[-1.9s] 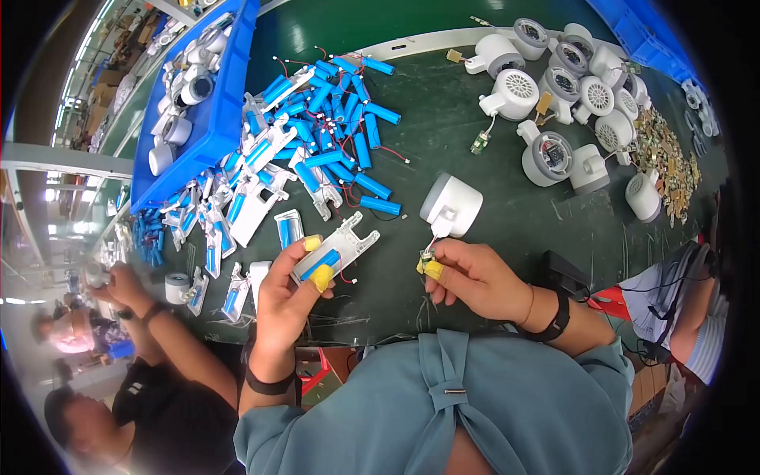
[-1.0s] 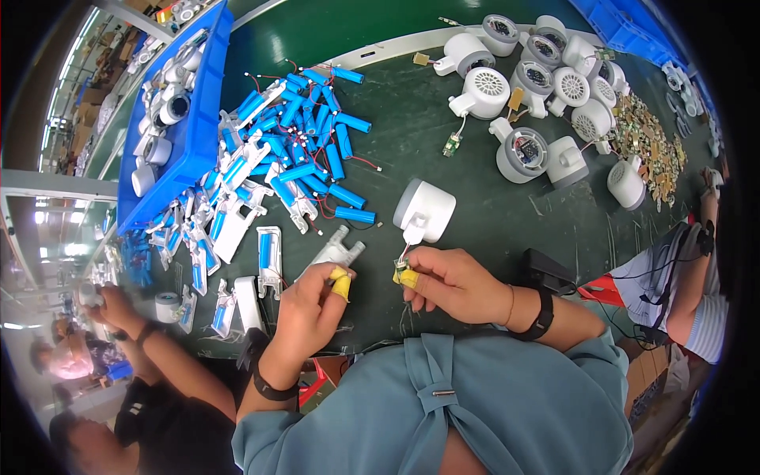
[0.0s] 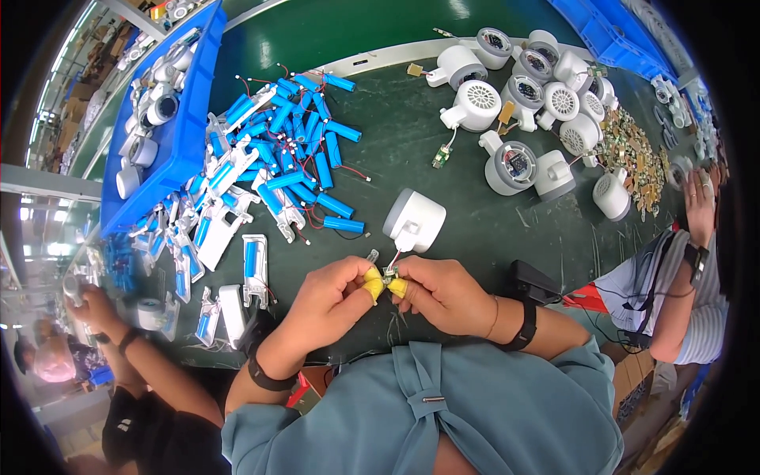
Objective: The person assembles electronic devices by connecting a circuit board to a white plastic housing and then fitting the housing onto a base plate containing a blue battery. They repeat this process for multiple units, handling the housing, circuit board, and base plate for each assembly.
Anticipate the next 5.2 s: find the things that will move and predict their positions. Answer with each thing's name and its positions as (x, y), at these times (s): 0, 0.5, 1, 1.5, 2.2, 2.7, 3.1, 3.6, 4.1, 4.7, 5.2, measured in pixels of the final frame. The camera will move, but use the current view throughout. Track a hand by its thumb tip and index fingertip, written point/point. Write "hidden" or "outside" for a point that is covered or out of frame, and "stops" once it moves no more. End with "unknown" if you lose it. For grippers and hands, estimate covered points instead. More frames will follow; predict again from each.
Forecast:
white fan housing with wired circuit board: (414, 220) (418, 215) (423, 213) (422, 217) (418, 235) (284, 320) (136, 305) (130, 300) stops
white base plate with blue battery: (360, 272) (383, 292) (379, 285) (373, 271) (369, 274) (250, 338) (149, 317) (145, 300) stops
white fan housing with wired circuit board: (553, 175) (553, 175) (553, 175) (553, 175) (553, 175) (553, 175) (553, 175) (553, 175) (536, 193) (438, 232) (436, 233)
white base plate with blue battery: (254, 268) (254, 268) (254, 268) (254, 268) (254, 268) (254, 268) (254, 268) (257, 257) (292, 270) (319, 326) (343, 309)
left hand: (367, 289)/(371, 274) (384, 286)/(392, 269) (384, 277)/(384, 254) (379, 284)/(375, 260) (395, 300)/(393, 278) (251, 328)/(258, 316) (133, 298)/(128, 293) (267, 307)/(280, 284) (285, 299)/(299, 275) (322, 292)/(326, 275) (346, 294)/(353, 281)
right hand: (401, 286)/(392, 285) (407, 274)/(403, 263) (404, 276)/(399, 260) (422, 254)/(439, 190) (421, 259)/(434, 199) (412, 298)/(399, 241) (419, 279)/(398, 247) (465, 261)/(462, 241) (489, 224)/(475, 238) (402, 303)/(401, 305) (401, 299)/(395, 301)

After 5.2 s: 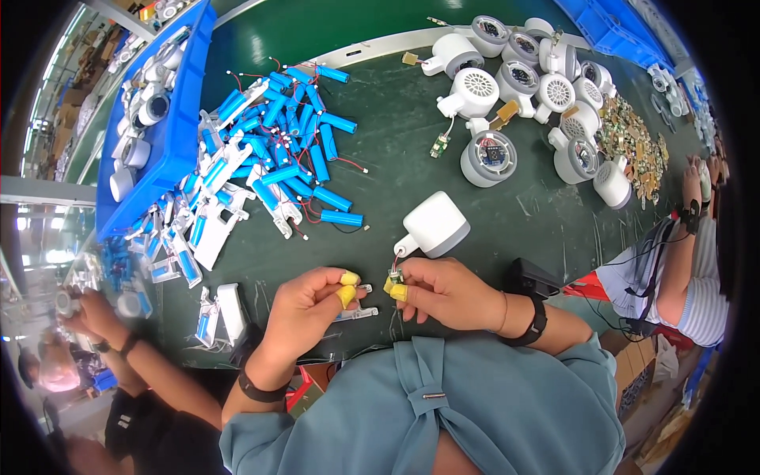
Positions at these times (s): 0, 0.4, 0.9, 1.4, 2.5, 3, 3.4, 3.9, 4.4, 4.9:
white fan housing with wired circuit board: (436, 224) (437, 224) (437, 222) (440, 222) (442, 217) (426, 217) (416, 222) (418, 224) (143, 272) (139, 295)
white base plate with blue battery: (344, 305) (345, 311) (365, 296) (351, 291) (350, 272) (347, 274) (353, 276) (352, 277) (246, 301) (163, 315)
left hand: (346, 289)/(353, 276) (341, 293)/(350, 278) (357, 289)/(366, 274) (372, 291)/(371, 269) (377, 281)/(384, 256) (381, 280)/(384, 261) (363, 278)/(369, 258) (362, 278)/(368, 264) (111, 309)/(112, 302) (181, 319)/(170, 309)
right hand: (403, 293)/(396, 294) (403, 293)/(397, 293) (406, 286)/(401, 295) (405, 286)/(401, 290) (399, 282)/(405, 274) (388, 288)/(398, 280) (398, 304)/(404, 294) (419, 298)/(415, 290) (426, 200)/(426, 177) (448, 146)/(433, 151)

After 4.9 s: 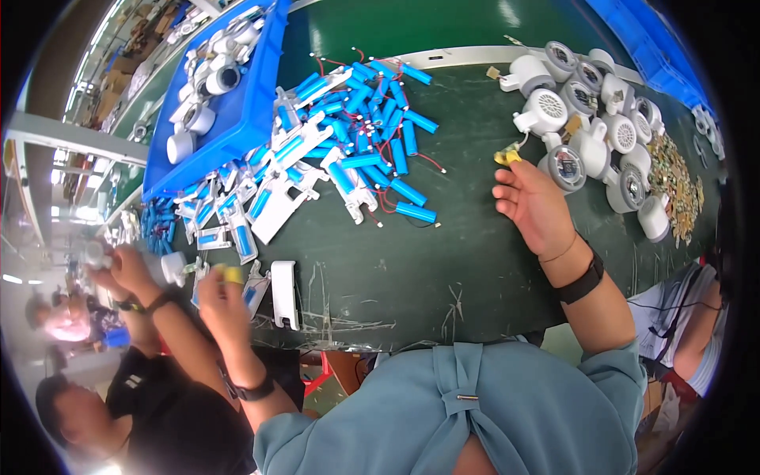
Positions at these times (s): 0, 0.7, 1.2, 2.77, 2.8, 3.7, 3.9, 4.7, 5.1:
white fan housing with wired circuit board: (545, 112) (501, 171) (502, 173) (496, 198) (496, 199) (495, 195) stops
white base plate with blue battery: (284, 294) (368, 248) (387, 256) (444, 280) (445, 280) (452, 279) (451, 281) (451, 289) (446, 290)
left hand: (219, 292)/(209, 280) (326, 273)/(326, 245) (368, 296)/(390, 277) (440, 293)/(450, 278) (440, 293)/(450, 279) (434, 281)/(443, 267) (436, 277)/(442, 260) (434, 280)/(443, 262) (433, 282)/(438, 266)
right hand: (515, 160)/(500, 163) (487, 258)/(476, 263) (481, 261)/(472, 267) (472, 284)/(468, 298) (473, 285)/(469, 299) (460, 287)/(454, 297) (462, 283)/(458, 289) (460, 283)/(451, 286) (467, 270)/(453, 275)

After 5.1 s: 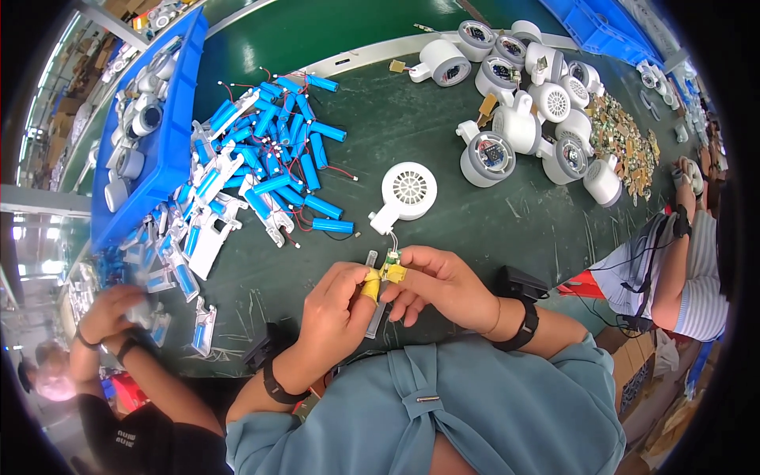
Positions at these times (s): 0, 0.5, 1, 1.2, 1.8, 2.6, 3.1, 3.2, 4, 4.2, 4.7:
white fan housing with wired circuit board: (408, 190) (409, 195) (406, 208) (405, 204) (406, 201) (399, 197) (399, 204) (402, 204) (371, 244) (200, 297) (126, 320)
white base plate with blue battery: (375, 299) (364, 304) (361, 291) (362, 287) (371, 292) (365, 289) (362, 290) (362, 290) (330, 295) (176, 329) (131, 328)
left hand: (367, 290)/(369, 274) (360, 297)/(369, 284) (362, 292)/(369, 276) (369, 294)/(374, 277) (378, 294)/(381, 282) (363, 286)/(369, 261) (361, 287)/(364, 259) (358, 291)/(363, 265) (318, 309)/(316, 289) (155, 327)/(163, 315) (138, 317)/(113, 307)
right hand: (398, 274)/(386, 281) (399, 282)/(389, 290) (395, 295)/(388, 300) (396, 294)/(391, 298) (399, 286)/(395, 284) (401, 229)/(423, 162) (399, 234)/(416, 172) (401, 238)/(419, 173) (405, 276)/(413, 206) (407, 276)/(407, 214) (413, 264)/(406, 221)

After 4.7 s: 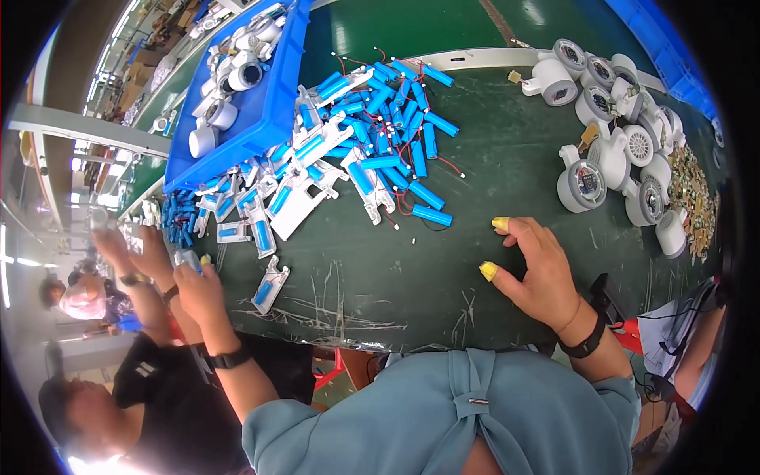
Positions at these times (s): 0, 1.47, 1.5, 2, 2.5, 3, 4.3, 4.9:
white fan housing with wired circuit board: (582, 186) (582, 186) (582, 186) (520, 165) (478, 192) (479, 193) (478, 204) (479, 205)
white base plate with blue battery: (270, 286) (390, 278) (391, 278) (390, 274) (426, 286) (442, 280) (439, 282) (438, 276)
left hand: (200, 260)/(176, 245) (391, 278)/(393, 267) (392, 278)/(394, 266) (390, 275)/(397, 259) (422, 283)/(434, 271) (442, 278)/(453, 264) (440, 289)/(448, 266) (437, 281)/(450, 260)
right hand: (496, 270)/(501, 227) (554, 245)/(577, 207) (560, 237)/(584, 200) (562, 183)/(563, 174) (485, 272)/(471, 275) (478, 276)/(464, 276) (490, 291)/(484, 283) (477, 242)/(490, 172)

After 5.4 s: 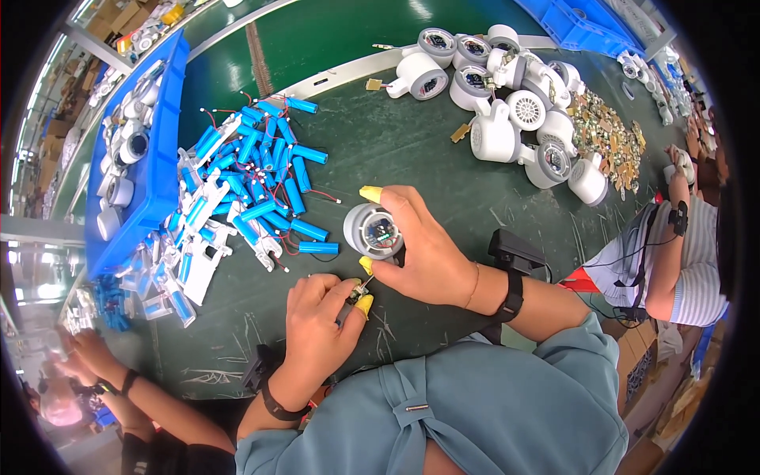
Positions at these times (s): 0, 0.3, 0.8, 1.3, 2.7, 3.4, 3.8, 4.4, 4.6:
white fan housing with wired circuit board: (373, 230) (408, 239) (374, 289) (169, 333) (158, 334) stops
white base plate with blue battery: (341, 302) (358, 308) (297, 331) (160, 356) (153, 369) stops
white fan housing with wired circuit board: (471, 87) (471, 87) (471, 87) (471, 87) (429, 134) (418, 184) (409, 207) stops
white base plate with blue battery: (199, 272) (199, 272) (199, 272) (199, 272) (305, 303) (312, 325) stops
left hand: (355, 310)/(355, 286) (368, 315)/(367, 292) (322, 342)/(320, 318) (182, 333)/(170, 318) (309, 297)/(306, 275) (320, 309)/(325, 293) (297, 290)/(300, 270) (259, 395)/(268, 377) (293, 334)/(296, 314)
right hand: (376, 261)/(370, 194) (406, 271)/(419, 205) (409, 310)/(411, 246) (419, 302)/(409, 258) (430, 177)/(421, 160) (435, 260)/(427, 260) (404, 286)/(402, 289) (403, 288)/(392, 287) (403, 287)/(392, 284)

